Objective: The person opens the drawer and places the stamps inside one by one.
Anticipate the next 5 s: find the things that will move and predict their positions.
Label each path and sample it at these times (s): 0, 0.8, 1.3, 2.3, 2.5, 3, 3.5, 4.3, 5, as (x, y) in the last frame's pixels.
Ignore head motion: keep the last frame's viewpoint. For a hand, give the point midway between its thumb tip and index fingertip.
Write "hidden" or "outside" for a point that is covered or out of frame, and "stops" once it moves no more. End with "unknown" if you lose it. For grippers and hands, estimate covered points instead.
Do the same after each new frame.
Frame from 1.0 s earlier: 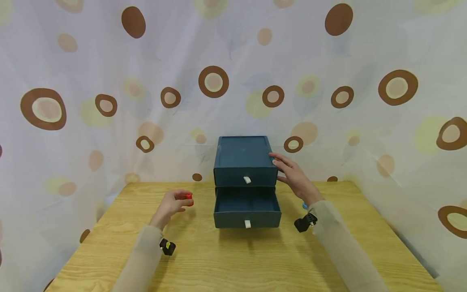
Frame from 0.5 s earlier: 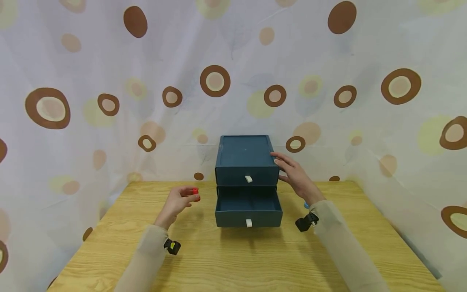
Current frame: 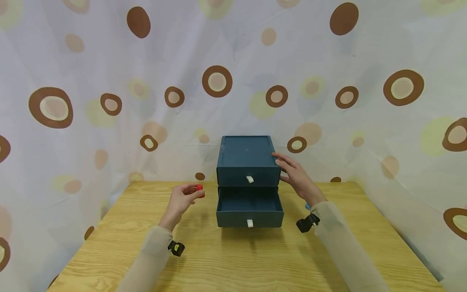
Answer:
red stamp: (200, 191) (207, 188) (214, 185) (233, 190) (237, 191) (243, 195) (250, 196) (256, 199) (256, 202)
left hand: (209, 186) (216, 183) (223, 181) (241, 188) (244, 189) (250, 194) (257, 193) (262, 195) (259, 193)

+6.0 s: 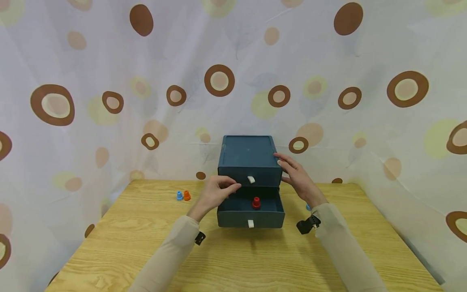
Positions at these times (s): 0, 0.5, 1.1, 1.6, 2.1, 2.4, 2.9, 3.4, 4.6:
left hand: (245, 186) (233, 181) (219, 181) (200, 183) (187, 188) (186, 189) (182, 187) (184, 189) (188, 191)

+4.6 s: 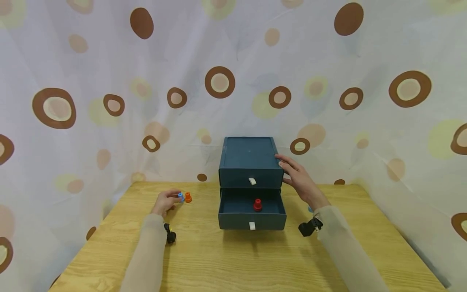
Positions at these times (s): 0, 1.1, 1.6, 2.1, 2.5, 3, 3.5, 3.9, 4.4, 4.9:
light blue stamp: (181, 198) (180, 199) (179, 195) (180, 190) (186, 189) (193, 186) (201, 185) (205, 185) (213, 184) (226, 186)
left hand: (189, 193) (189, 193) (187, 190) (189, 185) (195, 184) (202, 182) (210, 180) (214, 180) (221, 180) (234, 183)

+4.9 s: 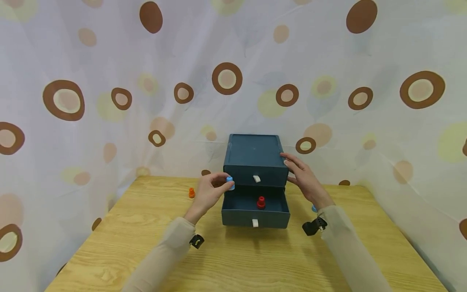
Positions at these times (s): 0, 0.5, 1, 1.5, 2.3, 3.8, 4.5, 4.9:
light blue stamp: (231, 183) (240, 188) (245, 189) (250, 194) (251, 197) (252, 202) stops
left hand: (238, 180) (248, 184) (253, 186) (257, 191) (259, 194) (258, 192) (251, 186) (242, 185)

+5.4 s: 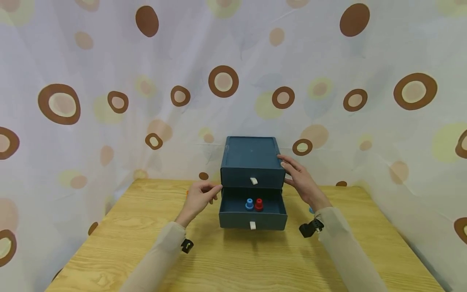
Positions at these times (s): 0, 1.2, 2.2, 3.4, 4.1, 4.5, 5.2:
left hand: (227, 188) (210, 192) (198, 193) stops

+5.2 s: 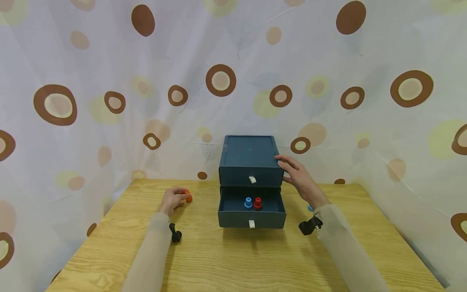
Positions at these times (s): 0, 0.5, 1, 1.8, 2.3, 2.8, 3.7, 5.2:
orange stamp: (188, 196) (188, 192) (190, 189) (198, 188) (204, 185) (204, 184) (214, 185) (234, 192)
left hand: (196, 190) (196, 186) (200, 184) (207, 184) (213, 181) (214, 180) (222, 180) (242, 188)

